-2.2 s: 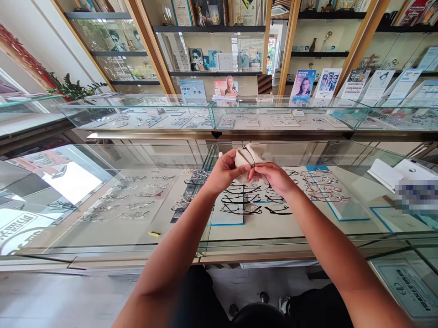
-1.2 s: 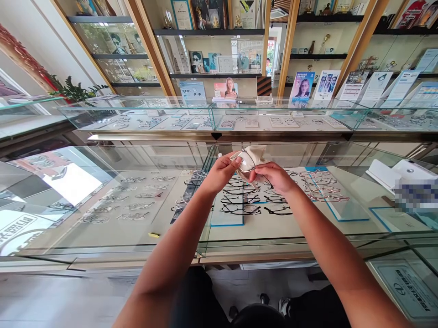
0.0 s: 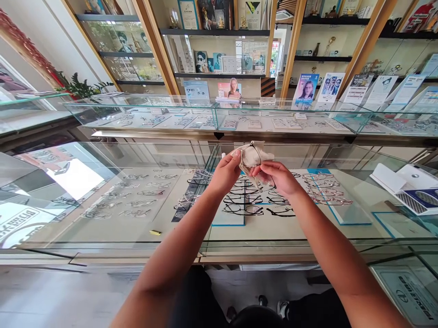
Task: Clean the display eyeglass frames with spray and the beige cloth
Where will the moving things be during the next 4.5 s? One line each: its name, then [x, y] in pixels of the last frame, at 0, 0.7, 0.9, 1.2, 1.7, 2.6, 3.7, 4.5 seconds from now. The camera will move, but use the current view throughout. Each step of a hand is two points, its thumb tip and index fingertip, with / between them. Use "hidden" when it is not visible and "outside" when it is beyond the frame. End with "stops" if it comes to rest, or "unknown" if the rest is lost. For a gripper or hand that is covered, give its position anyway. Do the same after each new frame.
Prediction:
beige cleaning cloth: [252, 159] [255, 167] [255, 170] [241, 161] [256, 181] [255, 181] [251, 179] [257, 180]
thin dark-rimmed eyeglasses: [255, 161] [271, 156] [276, 153] [283, 149] [268, 156] [258, 156] [255, 157] [263, 158]
left hand: [243, 149]/[246, 158] [247, 154]/[250, 162] [246, 153]/[247, 163] [227, 139]/[236, 146] [254, 162]/[258, 172] [257, 160]/[256, 174] [259, 161]/[253, 172] [270, 179]/[264, 174]
right hand: [259, 165]/[254, 175] [274, 155]/[266, 159] [278, 152]/[271, 157] [284, 151]/[278, 155] [269, 156]/[261, 157] [260, 163]/[248, 157] [255, 165]/[242, 157] [264, 155]/[250, 159]

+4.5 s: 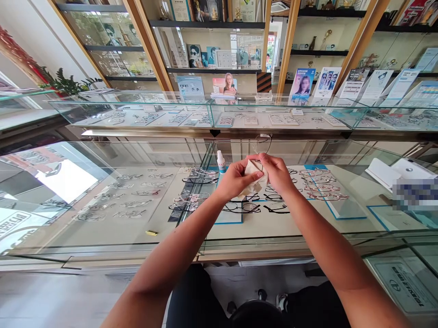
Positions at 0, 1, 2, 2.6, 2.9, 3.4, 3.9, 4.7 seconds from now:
beige cleaning cloth: [254, 178] [250, 179] [256, 178] [247, 180] [256, 178] [248, 178] [256, 179] [245, 170]
thin dark-rimmed eyeglasses: [259, 156] [257, 154] [258, 154] [257, 155] [257, 155] [257, 155] [259, 155] [280, 146]
left hand: [267, 177]/[261, 172] [255, 158]/[252, 173] [263, 174]/[258, 174] [255, 160]/[252, 168] [259, 163]/[254, 174] [255, 160]/[252, 167] [266, 177]/[259, 171] [233, 144]/[238, 150]
right hand: [260, 152]/[246, 157] [257, 156]/[246, 155] [261, 153]/[253, 158] [255, 160]/[246, 161] [258, 156]/[252, 157] [255, 159]/[245, 159] [259, 156]/[252, 158] [280, 142]/[274, 143]

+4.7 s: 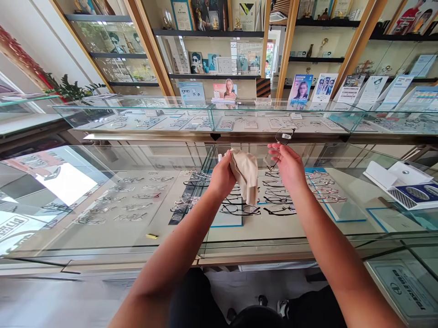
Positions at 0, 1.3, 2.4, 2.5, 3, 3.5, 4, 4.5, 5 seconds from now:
beige cleaning cloth: [246, 173] [268, 190] stops
thin dark-rimmed eyeglasses: [279, 149] [252, 161] [247, 75] [252, 81] [246, 83] [248, 83] stops
left hand: [233, 148]/[239, 154] [256, 168]/[247, 145] [242, 96]/[186, 53] [245, 98]/[187, 55] [240, 105]/[185, 58] [243, 103]/[184, 45] [245, 104]/[186, 45] [246, 108]/[193, 53] [242, 107]/[194, 60]
right hand: [279, 145]/[273, 146] [260, 164]/[262, 176] [266, 107]/[313, 34] [265, 108]/[324, 26] [261, 111]/[297, 47] [263, 108]/[296, 51] [262, 108]/[291, 57] [259, 110]/[285, 64] [259, 109]/[283, 63]

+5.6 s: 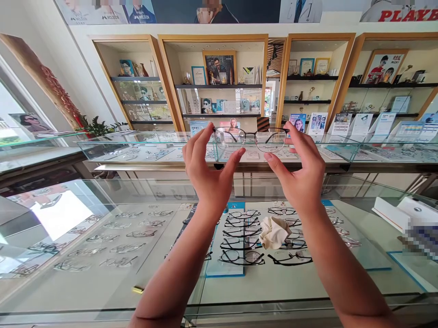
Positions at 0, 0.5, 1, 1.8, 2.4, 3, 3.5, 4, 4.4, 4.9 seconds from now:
right hand: [268, 154]/[282, 119] [268, 156]/[282, 119] [269, 156]/[285, 117] [270, 156]/[286, 118] [268, 157]/[284, 119] [271, 156]/[284, 121] [276, 154]/[285, 122] [282, 153]/[287, 121] [287, 150]/[288, 122] [298, 147]/[289, 128]

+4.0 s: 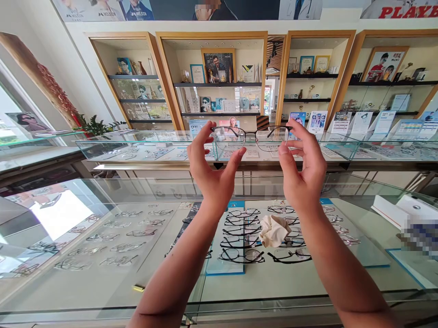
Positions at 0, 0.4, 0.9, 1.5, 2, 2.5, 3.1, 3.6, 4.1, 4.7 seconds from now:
thin dark-rimmed eyeglasses: [250, 138] [250, 138] [252, 141] [253, 142] [256, 143] [257, 143] [257, 143] [256, 143] [256, 145] [263, 158]
left hand: [240, 149]/[210, 123] [241, 150]/[211, 123] [244, 151]/[211, 122] [246, 152]/[215, 121] [248, 152]/[222, 123] [248, 154]/[223, 124] [250, 154]/[224, 125] [250, 154]/[221, 126] [254, 161]/[222, 130] [258, 170]/[244, 131]
right hand: [281, 151]/[287, 119] [286, 149]/[288, 120] [298, 145]/[289, 126] [298, 145]/[289, 133] [300, 144]/[286, 134] [299, 143]/[288, 135] [297, 139]/[291, 139] [296, 138]/[288, 138] [292, 136]/[283, 139] [271, 154]/[269, 159]

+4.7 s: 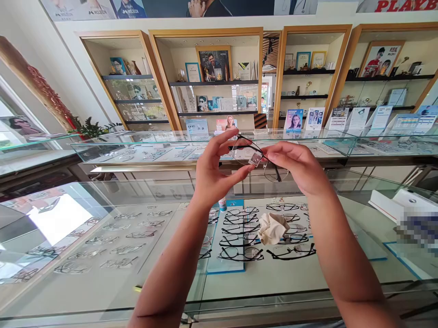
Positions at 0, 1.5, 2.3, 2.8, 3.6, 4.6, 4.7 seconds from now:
thin dark-rimmed eyeglasses: [259, 157] [215, 209] [205, 219] [207, 220] [210, 215] hidden hidden
dark eyeglasses with white tag: hidden hidden hidden hidden [204, 226] [216, 201] [226, 196]
left hand: [255, 169]/[239, 130] [224, 223]/[225, 223] [196, 219]/[198, 218] [197, 224]/[201, 224] [199, 217]/[204, 214] [214, 201]/[215, 199] [225, 196]/[224, 195]
right hand: [267, 152]/[265, 157] [224, 224]/[216, 221] [270, 192]/[271, 202] [266, 195]/[268, 203] [267, 201]/[268, 207] stops

